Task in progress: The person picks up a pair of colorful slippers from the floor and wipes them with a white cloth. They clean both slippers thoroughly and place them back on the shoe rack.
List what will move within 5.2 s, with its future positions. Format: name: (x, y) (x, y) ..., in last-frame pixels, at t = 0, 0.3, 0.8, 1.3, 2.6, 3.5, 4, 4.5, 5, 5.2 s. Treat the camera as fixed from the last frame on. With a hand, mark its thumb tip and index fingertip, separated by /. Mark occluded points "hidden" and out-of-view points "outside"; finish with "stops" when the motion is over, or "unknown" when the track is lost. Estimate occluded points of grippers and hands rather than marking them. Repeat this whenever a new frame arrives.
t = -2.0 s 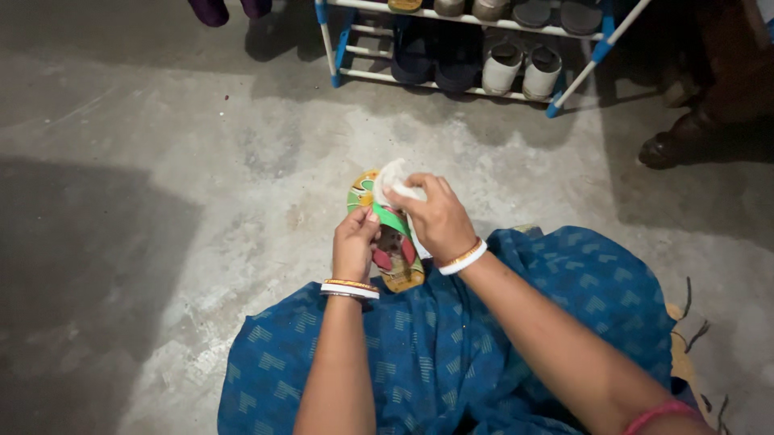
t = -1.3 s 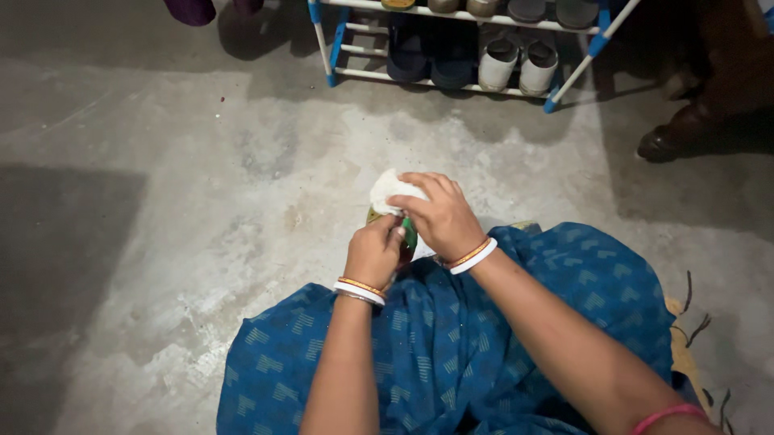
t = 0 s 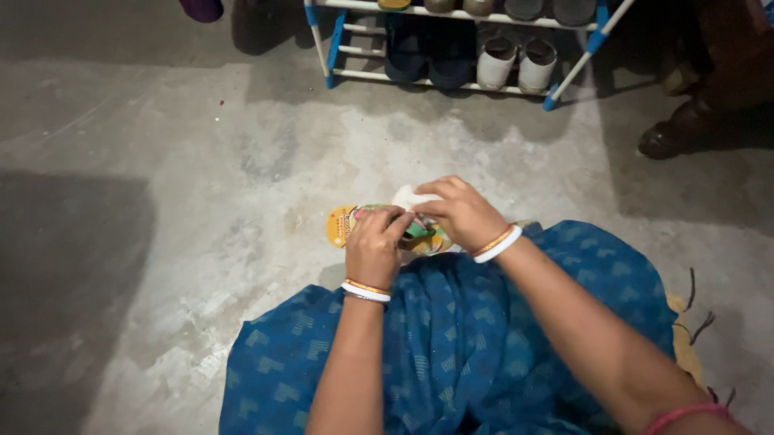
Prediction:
colorful yellow slipper with green strap: (392, 228) (388, 229) (381, 227) (386, 226) (380, 209) (371, 188) (373, 198) (380, 209) (377, 206) (398, 219)
white cloth: (414, 199) (443, 186) (444, 214) (416, 198) (393, 188) (382, 217) (390, 209) (381, 181) (423, 177) (380, 172)
left hand: (400, 227)/(410, 215) (394, 231)/(404, 221) (383, 225)/(395, 217) (381, 224)/(397, 209) (372, 207)/(366, 206) (339, 204)/(348, 194) (364, 206)/(359, 200) (377, 213)/(371, 209) (369, 209)/(364, 204) (396, 224)/(387, 216)
right hand: (431, 214)/(415, 207) (464, 195)/(448, 193) (462, 221)/(449, 222) (432, 216)/(420, 204) (408, 216)/(393, 189) (406, 232)/(376, 218) (405, 230)/(385, 213) (412, 205)/(389, 182) (446, 201)/(426, 175) (411, 192)/(391, 175)

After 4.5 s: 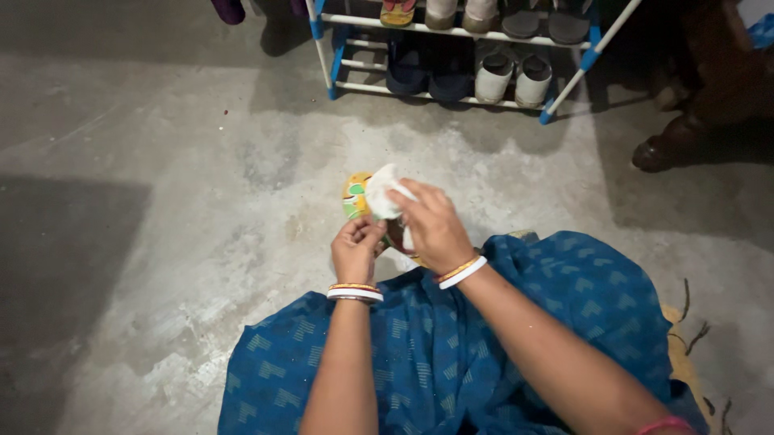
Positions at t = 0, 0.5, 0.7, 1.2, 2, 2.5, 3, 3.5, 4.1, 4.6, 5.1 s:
colorful yellow slipper with green strap: (383, 220) (381, 217) (401, 230) (408, 237) (412, 246) (401, 237) (389, 221) (375, 211) (377, 219) (362, 214) (383, 219)
white cloth: (386, 193) (427, 190) (385, 184) (419, 194) (398, 200) (430, 172) (433, 227) (380, 214) (389, 198) (420, 233) (428, 239)
left hand: (381, 224)/(375, 220) (374, 220)/(368, 215) (399, 235)/(390, 227) (400, 232)/(394, 226) (409, 243)/(403, 232) (398, 238)/(393, 228) (380, 226)/(374, 218) (361, 223)/(363, 211) (381, 226)/(370, 214) (363, 221)/(348, 211) (384, 226)/(372, 211)
right hand: (415, 217)/(394, 195) (448, 215)/(430, 188) (415, 205)/(396, 187) (439, 212)/(421, 195) (424, 220)/(402, 207) (451, 199)/(439, 176) (445, 226)/(428, 212) (398, 244)/(376, 225) (415, 223)/(396, 202) (438, 241)/(423, 226) (408, 230)/(409, 207)

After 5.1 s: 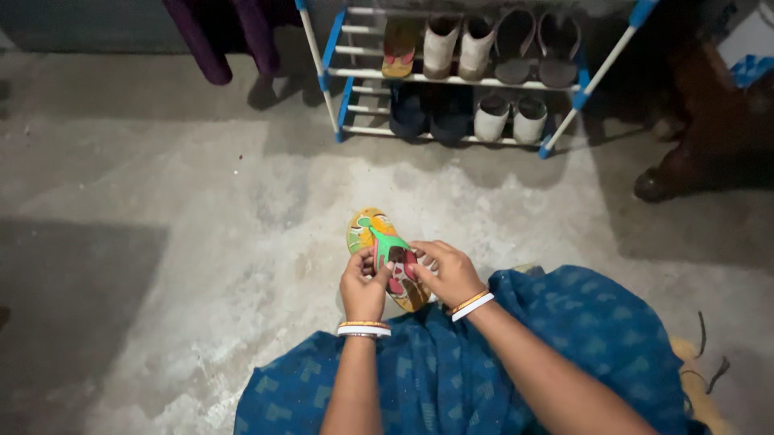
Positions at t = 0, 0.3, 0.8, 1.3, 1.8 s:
colorful yellow slipper with green strap: (389, 259) (395, 252) (382, 194) (368, 100) (358, 53)
white cloth: (436, 275) (442, 279) (450, 285) stops
left hand: (390, 264)/(378, 250) (392, 253)/(381, 236) (379, 199)/(362, 172) (382, 140)/(346, 107) (357, 84)/(342, 55)
right hand: (414, 268)/(413, 246) (413, 252)/(416, 235) (403, 194)/(407, 182) (389, 102)/(393, 98) (374, 53)/(380, 48)

